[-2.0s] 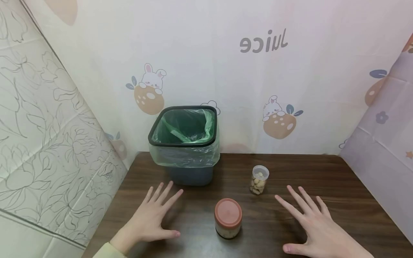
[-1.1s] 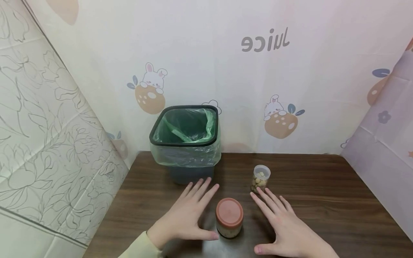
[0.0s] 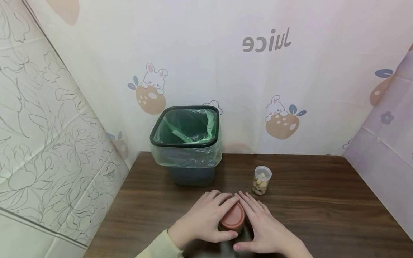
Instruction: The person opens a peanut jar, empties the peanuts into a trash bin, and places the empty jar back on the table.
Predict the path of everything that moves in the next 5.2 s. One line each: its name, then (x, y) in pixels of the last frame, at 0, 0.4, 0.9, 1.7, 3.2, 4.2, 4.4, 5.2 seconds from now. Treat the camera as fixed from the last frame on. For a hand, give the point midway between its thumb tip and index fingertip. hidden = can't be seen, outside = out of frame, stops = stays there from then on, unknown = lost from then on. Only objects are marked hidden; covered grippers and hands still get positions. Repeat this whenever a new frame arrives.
clear peanut jar: (232, 230) (235, 231) (246, 223) (250, 207) (248, 208) (249, 209) (249, 209) (249, 206)
reddish-brown jar lid: (232, 215) (233, 216) (237, 213) (235, 199) (233, 202) (234, 202) (234, 202) (233, 199)
left hand: (245, 216) (246, 219) (251, 215) (249, 200) (246, 204) (247, 204) (247, 203) (246, 200)
right hand: (241, 221) (240, 220) (241, 213) (244, 206) stops

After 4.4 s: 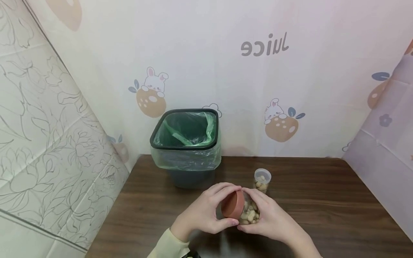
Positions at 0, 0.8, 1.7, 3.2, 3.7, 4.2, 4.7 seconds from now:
left hand: (246, 205) (246, 202) (246, 200) (246, 214) (246, 213) (246, 212) (246, 209)

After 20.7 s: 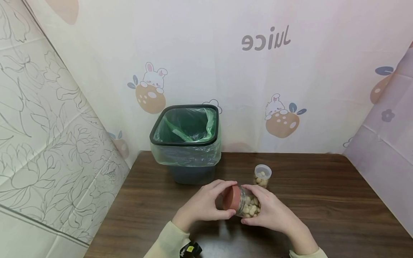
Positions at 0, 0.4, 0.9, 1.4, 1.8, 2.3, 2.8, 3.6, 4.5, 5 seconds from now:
reddish-brown jar lid: (232, 199) (230, 198) (230, 197) (223, 195) (218, 198) (207, 204) (202, 208) (202, 207) (201, 204) (201, 203)
left hand: (243, 199) (242, 199) (241, 197) (234, 196) (229, 198) (218, 204) (213, 208) (212, 207) (212, 205) (208, 201)
right hand: (248, 205) (249, 205) (248, 205) (249, 204) (251, 205) (252, 212) (253, 212) stops

